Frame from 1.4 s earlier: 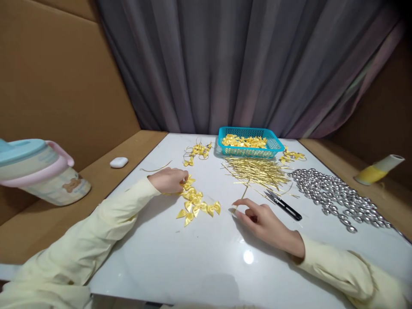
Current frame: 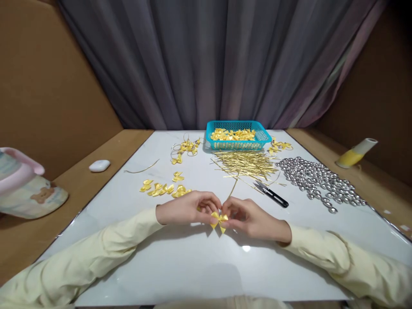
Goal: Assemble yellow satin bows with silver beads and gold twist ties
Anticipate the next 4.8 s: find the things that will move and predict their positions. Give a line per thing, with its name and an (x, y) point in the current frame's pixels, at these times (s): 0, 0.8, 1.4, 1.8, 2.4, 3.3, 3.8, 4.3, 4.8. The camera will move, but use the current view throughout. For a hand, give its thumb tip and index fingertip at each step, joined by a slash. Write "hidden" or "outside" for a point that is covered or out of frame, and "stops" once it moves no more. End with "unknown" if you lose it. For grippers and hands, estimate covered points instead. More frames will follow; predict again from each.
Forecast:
left hand: (221, 223)/(223, 214) (220, 215)/(218, 211) (220, 220)/(215, 221) (221, 213)/(217, 218) (221, 216)/(214, 217) (219, 218)/(213, 220) stops
right hand: (222, 225)/(225, 219) (228, 217)/(231, 210) (229, 221)/(228, 221) (226, 222)/(229, 219) (228, 219)/(228, 217) (226, 221)/(230, 218) stops

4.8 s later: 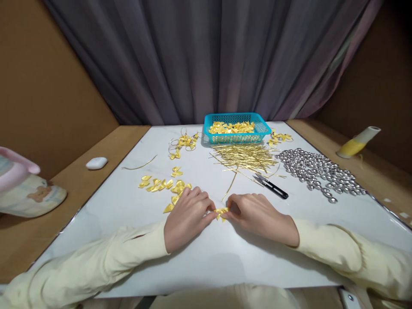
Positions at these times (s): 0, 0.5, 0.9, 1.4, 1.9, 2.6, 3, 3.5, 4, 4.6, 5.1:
yellow satin bow: (221, 213) (222, 213) (222, 217) (220, 218) (220, 218) (220, 215) (220, 217) (199, 207) stops
yellow satin bow: (176, 173) (176, 173) (176, 173) (176, 173) (176, 173) (176, 173) (176, 173) (176, 173) (176, 173) (179, 175) (199, 181)
left hand: (219, 212)/(212, 215) (219, 212)/(213, 216) (221, 214)/(212, 217) (221, 211)/(212, 219) (220, 210)/(211, 220) (220, 214)/(212, 219) (220, 214)/(213, 219) (194, 183)/(191, 187) (168, 167)/(166, 169) (177, 175)/(177, 173) (197, 178)/(200, 173)
right hand: (226, 213)/(231, 210) (227, 213)/(232, 212) (230, 213)/(227, 214) (231, 210)/(230, 213) (227, 212)/(230, 215) (222, 217)/(228, 211) (221, 217)/(230, 214) (222, 203)/(227, 200) (221, 215)/(213, 214) (222, 206)/(218, 207) (230, 207)/(219, 198)

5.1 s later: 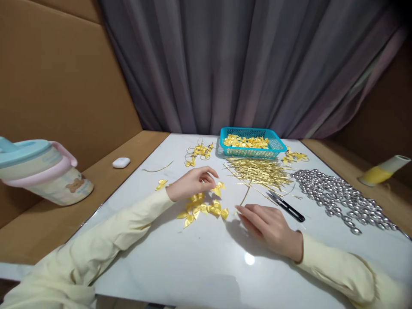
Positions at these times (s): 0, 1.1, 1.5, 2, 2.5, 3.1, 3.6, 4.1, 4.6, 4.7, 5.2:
yellow satin bow: (218, 189) (239, 222) (239, 223) stops
left hand: (216, 186)/(218, 181) (234, 215)/(236, 218) (235, 222)/(238, 219) (234, 221)/(235, 222) (234, 219)/(233, 223) (236, 221)/(232, 221) (238, 222)/(231, 221) (237, 220)/(231, 221) (237, 219)/(230, 221) stops
right hand: (247, 220)/(237, 209) (244, 215)/(239, 215) (243, 226)/(242, 217) (245, 224)/(244, 220) (243, 227)/(244, 222) (239, 226)/(246, 223) (240, 226)/(247, 224) (238, 225)/(246, 222) (237, 222)/(247, 223) (237, 222)/(247, 223) (241, 228)/(247, 227)

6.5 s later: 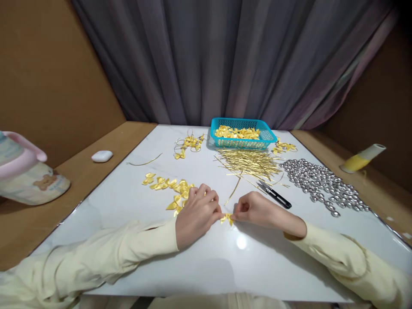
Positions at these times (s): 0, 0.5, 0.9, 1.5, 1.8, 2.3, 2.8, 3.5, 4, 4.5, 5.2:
yellow satin bow: (227, 218) (228, 218) (228, 212) (227, 205) (227, 206) (223, 197) (191, 177) stops
yellow satin bow: (160, 184) (160, 184) (160, 184) (160, 184) (160, 184) (160, 184) (160, 184) (160, 184) (156, 190) (162, 182) (225, 217)
left hand: (225, 213)/(218, 216) (224, 213)/(219, 217) (223, 213)/(219, 214) (223, 207)/(225, 201) (224, 206)/(225, 199) (221, 197)/(222, 198) (191, 173)/(189, 174) (144, 178)/(144, 179) (155, 186)/(157, 186) (157, 175)/(158, 174) (218, 212)/(223, 210)
right hand: (234, 216)/(237, 221) (233, 216)/(240, 221) (237, 214)/(239, 222) (233, 209)/(233, 201) (233, 205)/(233, 207) (236, 191)/(234, 196) (238, 189)/(233, 194) (238, 193)/(240, 204) (237, 193)/(241, 206) (239, 193)/(238, 200) (234, 221)/(228, 213)

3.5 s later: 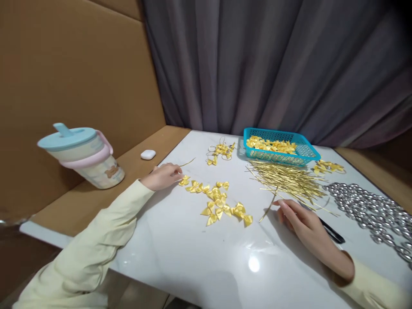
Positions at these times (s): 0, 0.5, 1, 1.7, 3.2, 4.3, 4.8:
yellow satin bow: (195, 186) (194, 188) (203, 182) (266, 229) (265, 238) (271, 221) (268, 226)
left hand: (185, 175)/(183, 175) (195, 184)/(195, 185) (201, 174)/(199, 174) (261, 223)/(264, 222) (261, 226)/(257, 231) (265, 214)/(267, 214) (265, 220)/(267, 226)
right hand: (281, 206)/(281, 219) (281, 207)/(283, 221) (283, 206)/(280, 214) (279, 237)/(270, 226) (275, 235)/(277, 238) (280, 222)/(278, 228) (276, 227)/(273, 223)

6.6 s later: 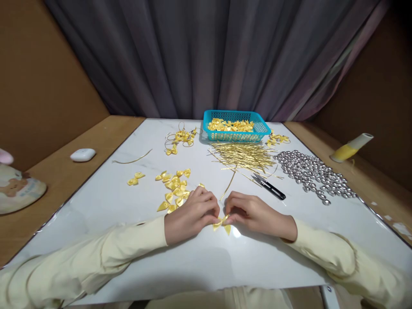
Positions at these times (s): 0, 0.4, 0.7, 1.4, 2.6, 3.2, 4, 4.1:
right hand: (228, 219)/(229, 218) (229, 220)/(228, 217) (229, 219)/(228, 217) (229, 224)/(231, 222) (229, 227)/(231, 221) (227, 227)/(234, 223) stops

